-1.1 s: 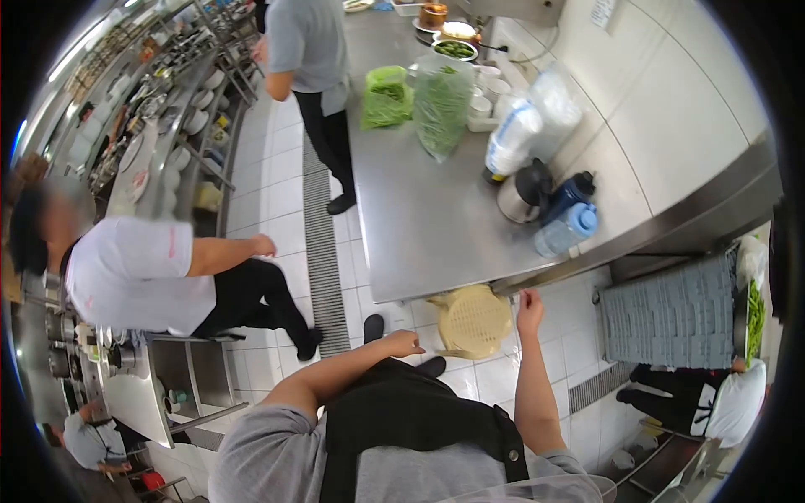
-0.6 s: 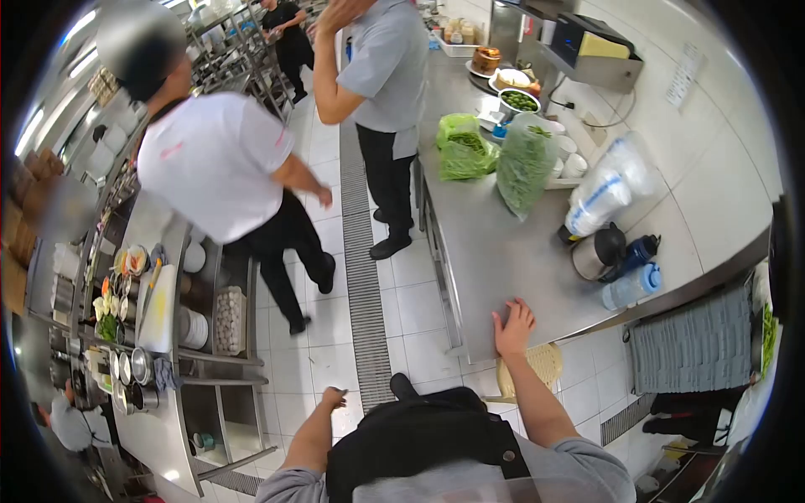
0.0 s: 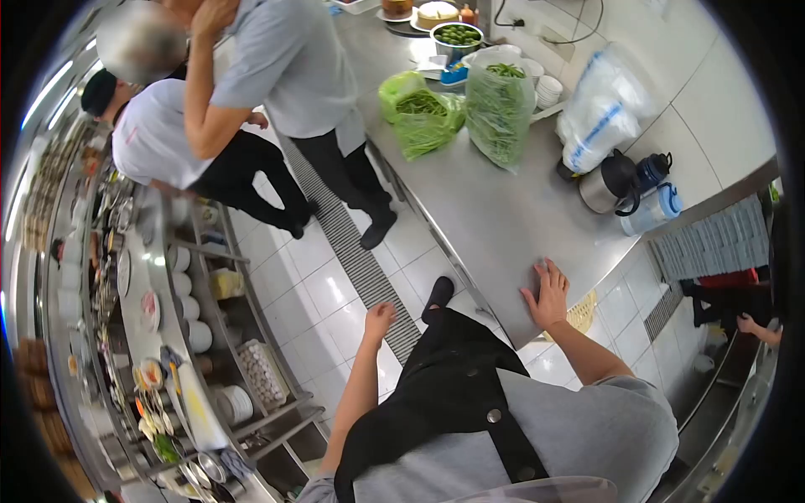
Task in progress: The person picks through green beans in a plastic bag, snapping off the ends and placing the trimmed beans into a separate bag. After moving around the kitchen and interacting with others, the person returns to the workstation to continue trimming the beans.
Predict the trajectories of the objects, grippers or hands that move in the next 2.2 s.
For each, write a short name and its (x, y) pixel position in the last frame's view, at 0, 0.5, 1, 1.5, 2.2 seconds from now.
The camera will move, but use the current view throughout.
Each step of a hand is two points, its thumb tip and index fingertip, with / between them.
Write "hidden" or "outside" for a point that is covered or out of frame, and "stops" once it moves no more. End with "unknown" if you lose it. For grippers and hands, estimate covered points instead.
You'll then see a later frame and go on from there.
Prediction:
green plastic bag of green beans: (420, 114) (422, 106) (417, 114) (421, 146) (441, 182)
left hand: (392, 306)/(394, 306) (431, 130)/(426, 115) (435, 130)/(427, 123) (440, 162)/(434, 158) (469, 188)/(469, 190)
right hand: (527, 291)/(541, 267) (529, 282)/(542, 260) (542, 281)/(559, 268) (537, 268)/(555, 259) (466, 190)/(478, 176)

